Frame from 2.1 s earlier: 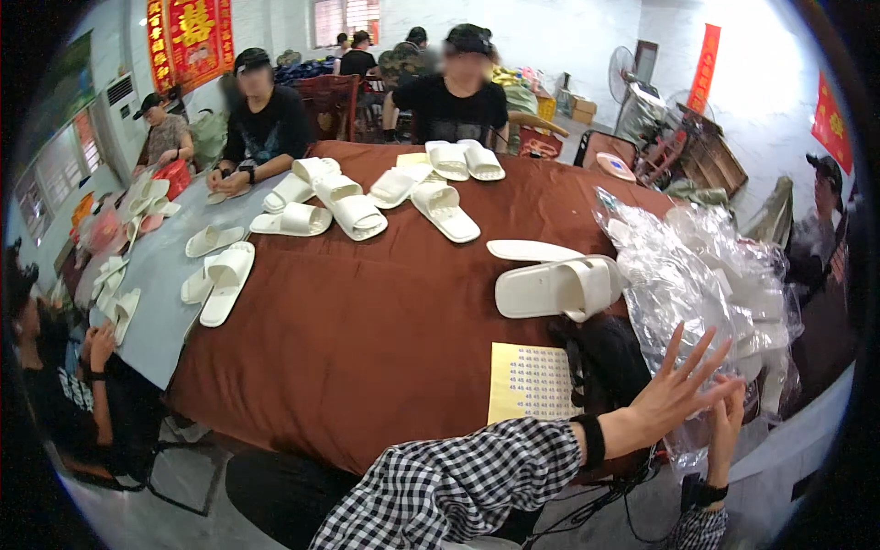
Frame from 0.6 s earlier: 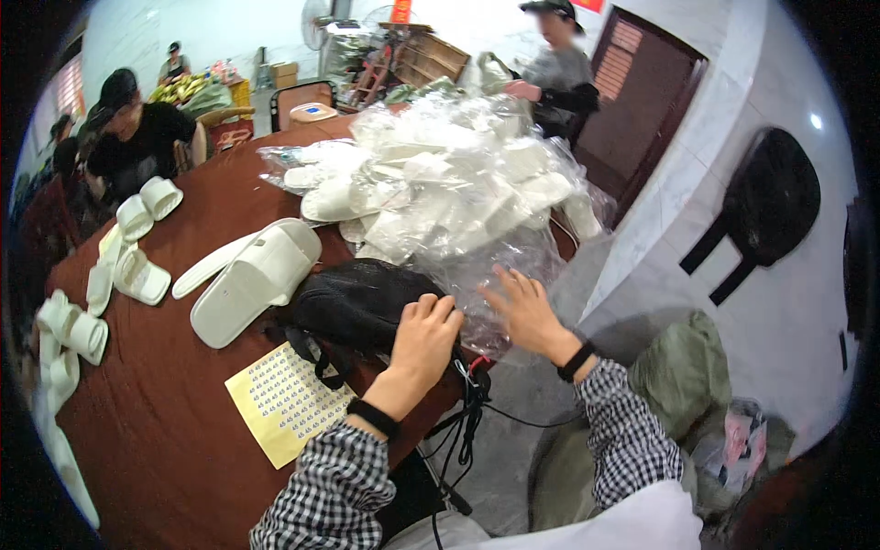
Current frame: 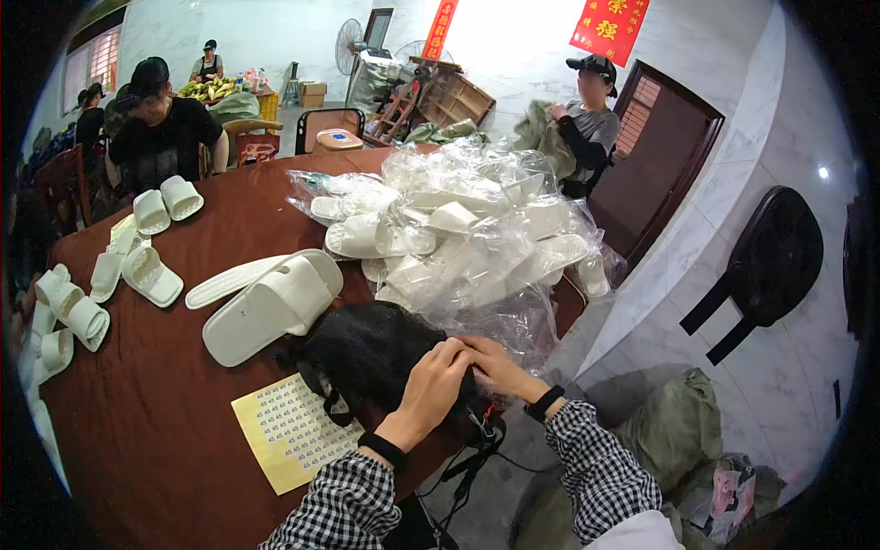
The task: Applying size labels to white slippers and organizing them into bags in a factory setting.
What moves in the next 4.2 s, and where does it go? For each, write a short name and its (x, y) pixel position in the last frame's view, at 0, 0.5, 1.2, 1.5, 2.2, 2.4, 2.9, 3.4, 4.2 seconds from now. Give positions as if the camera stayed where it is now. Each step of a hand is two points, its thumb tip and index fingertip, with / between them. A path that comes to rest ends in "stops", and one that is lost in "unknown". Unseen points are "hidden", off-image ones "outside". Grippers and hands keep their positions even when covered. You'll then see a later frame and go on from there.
tied pair of white slippers: (270, 302) (270, 302) (273, 302) (237, 334) (164, 395) (176, 424) (205, 449) (204, 465) (206, 466)
empty clear plastic bag: (506, 327) (502, 339) (498, 366) stops
left hand: (462, 369)/(468, 360) (460, 361)/(465, 341) (272, 329)/(250, 315) (243, 352)/(236, 339) (116, 399)/(137, 395) (129, 428)/(136, 420) (176, 469)/(133, 433) (183, 507)/(143, 476) (265, 513)/(245, 480)
right hand: (470, 368)/(458, 345) (483, 392)/(454, 354) (291, 307)/(290, 258) (265, 327)/(244, 268) (229, 355)/(215, 317) (221, 361)/(210, 315) (259, 487)/(235, 467) (270, 489)/(244, 486) (265, 472)/(260, 466)

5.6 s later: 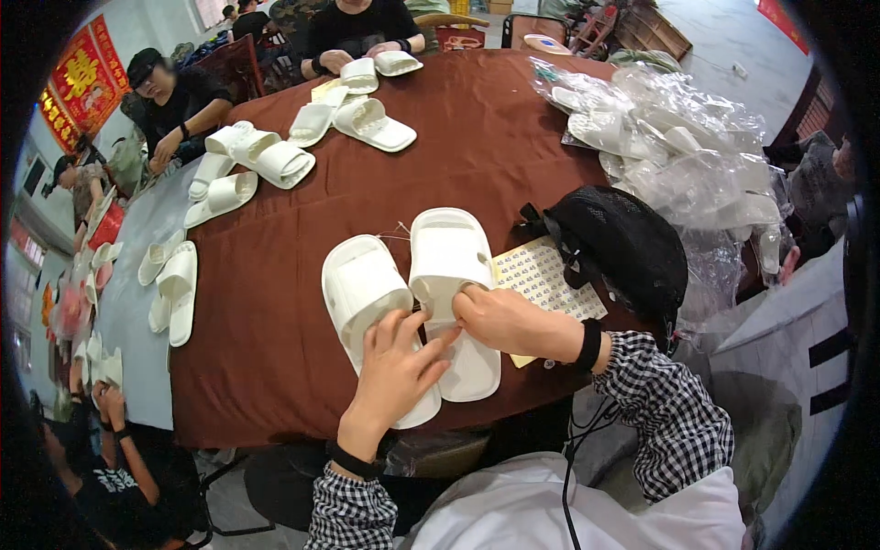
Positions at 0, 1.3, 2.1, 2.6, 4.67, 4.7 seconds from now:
left hand: (442, 364)/(457, 332) (441, 365)/(447, 334) (452, 369)/(458, 333) (444, 364)/(457, 331) (437, 404)/(401, 365) (439, 405)/(401, 365)
right hand: (469, 325)/(471, 312) (521, 334)/(533, 328) (498, 339)/(502, 328) (477, 319)/(483, 308) (543, 329)/(542, 322) (546, 324)/(546, 319)

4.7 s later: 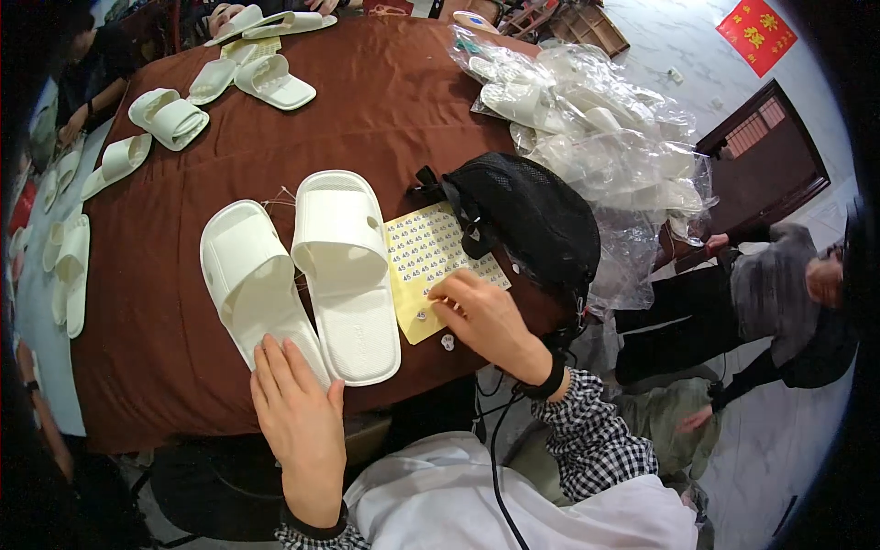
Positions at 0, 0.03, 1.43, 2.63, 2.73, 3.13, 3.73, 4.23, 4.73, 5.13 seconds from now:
small round size sticker: hidden hidden (430, 291) (282, 338) (282, 339) (270, 350) (271, 349) (275, 346) stops
left hand: (330, 388)/(285, 345) (332, 389)/(286, 346) (333, 395)/(286, 347) (303, 397)/(279, 361) (298, 393)/(270, 359) (291, 389)/(267, 367) (292, 390)/(265, 365) (303, 385)/(274, 356) (300, 380)/(275, 355) (294, 385)/(271, 361)
right hand: (440, 302)/(440, 295) (444, 297)/(444, 291) (436, 289)/(444, 282) (286, 331)/(290, 322) (285, 328)/(289, 320) (272, 339)/(278, 331) (277, 339)/(281, 331) (277, 341)/(279, 329) (281, 334)/(282, 319) (290, 342)/(274, 327)

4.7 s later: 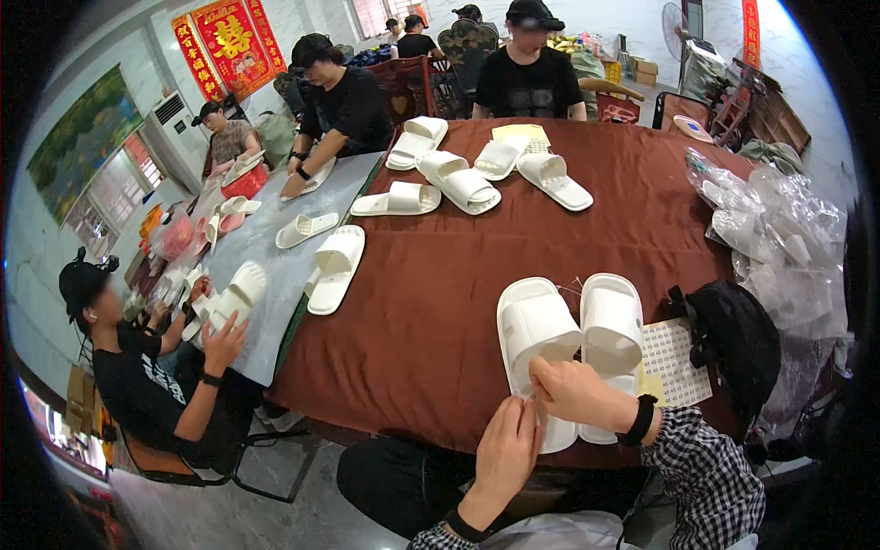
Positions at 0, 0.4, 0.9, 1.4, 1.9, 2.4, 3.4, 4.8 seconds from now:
tied pair of white slippers: (568, 346) (568, 346) (568, 346) (568, 346) (568, 346) (568, 346) (567, 355) (360, 249)
tied pair of white textured slippers: hidden hidden hidden hidden hidden (725, 248) (718, 247) (746, 222)
clear plastic slipper bag: hidden hidden hidden hidden hidden (743, 254) (730, 247) (751, 208)
left hand: (539, 426)/(532, 400) (531, 428)/(525, 404) (527, 427)/(524, 402) (527, 417)/(526, 390) (509, 421)/(511, 387) (513, 426)/(517, 388) (556, 446)/(566, 415) (375, 303)/(364, 280)
right hand: (538, 387)/(544, 376) (546, 395)/(539, 380) (552, 421)/(538, 396) (538, 413)/(537, 398) (547, 418)/(542, 405) (774, 263)/(773, 264) (734, 255)/(737, 242) (750, 259)/(754, 253)

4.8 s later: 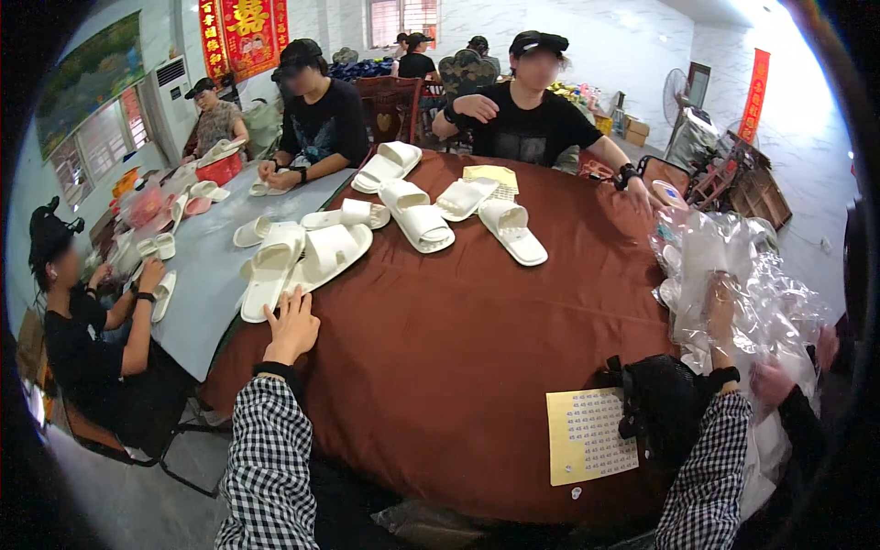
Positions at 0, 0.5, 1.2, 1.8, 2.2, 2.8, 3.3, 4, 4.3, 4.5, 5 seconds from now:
tied pair of white textured slippers: (708, 296) (671, 350) (627, 366) (676, 335) (509, 322) stops
clear plastic slipper bag: (715, 282) (679, 344) (643, 359) (480, 254) (329, 179) (645, 377) (687, 406) (726, 425) (735, 405) (730, 395) (721, 393)
left hand: (312, 321)/(305, 296) (473, 351)/(478, 325) (582, 307)/(580, 316) (367, 231)/(375, 233) (306, 193)/(321, 187) (605, 449)/(602, 444) (582, 442)/(591, 439) (669, 472)/(677, 462) (665, 474)/(685, 461) (678, 469)/(702, 456) (674, 466)/(697, 459)
right hand: (706, 332)/(711, 326) (687, 351)/(688, 338) (650, 361)/(640, 353) (688, 322)/(681, 313) (569, 343)/(553, 320) (680, 407)/(696, 369) (705, 454)/(711, 427) (662, 485)/(680, 451) (714, 432)/(717, 415) (712, 420)/(715, 405) (703, 427)/(716, 406)

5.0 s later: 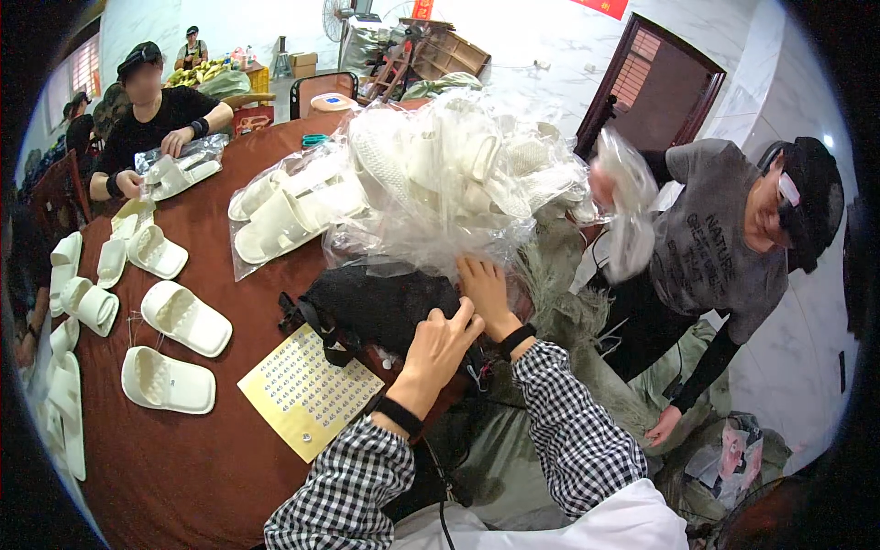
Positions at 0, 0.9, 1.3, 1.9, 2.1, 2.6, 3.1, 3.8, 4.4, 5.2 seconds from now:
clear plastic slipper bag: (433, 250) (454, 281) (450, 274) (417, 258) stops
bagged pair of white slippers: (392, 162) (392, 162) (392, 162) (392, 162) (372, 168) (301, 207) stops
left hand: (451, 341)/(471, 318) (442, 347)/(456, 311) (445, 348)/(465, 302) (460, 334)/(447, 291) (460, 340)/(441, 302) stops
right hand: (463, 281)/(460, 255) (476, 361)/(470, 359) (520, 258)/(514, 242) (445, 204)/(471, 153) (384, 209)/(402, 145) (397, 136)/(398, 123) (402, 146)/(399, 134) (469, 165)/(472, 160) (554, 208)/(568, 200) (503, 215)/(514, 219)

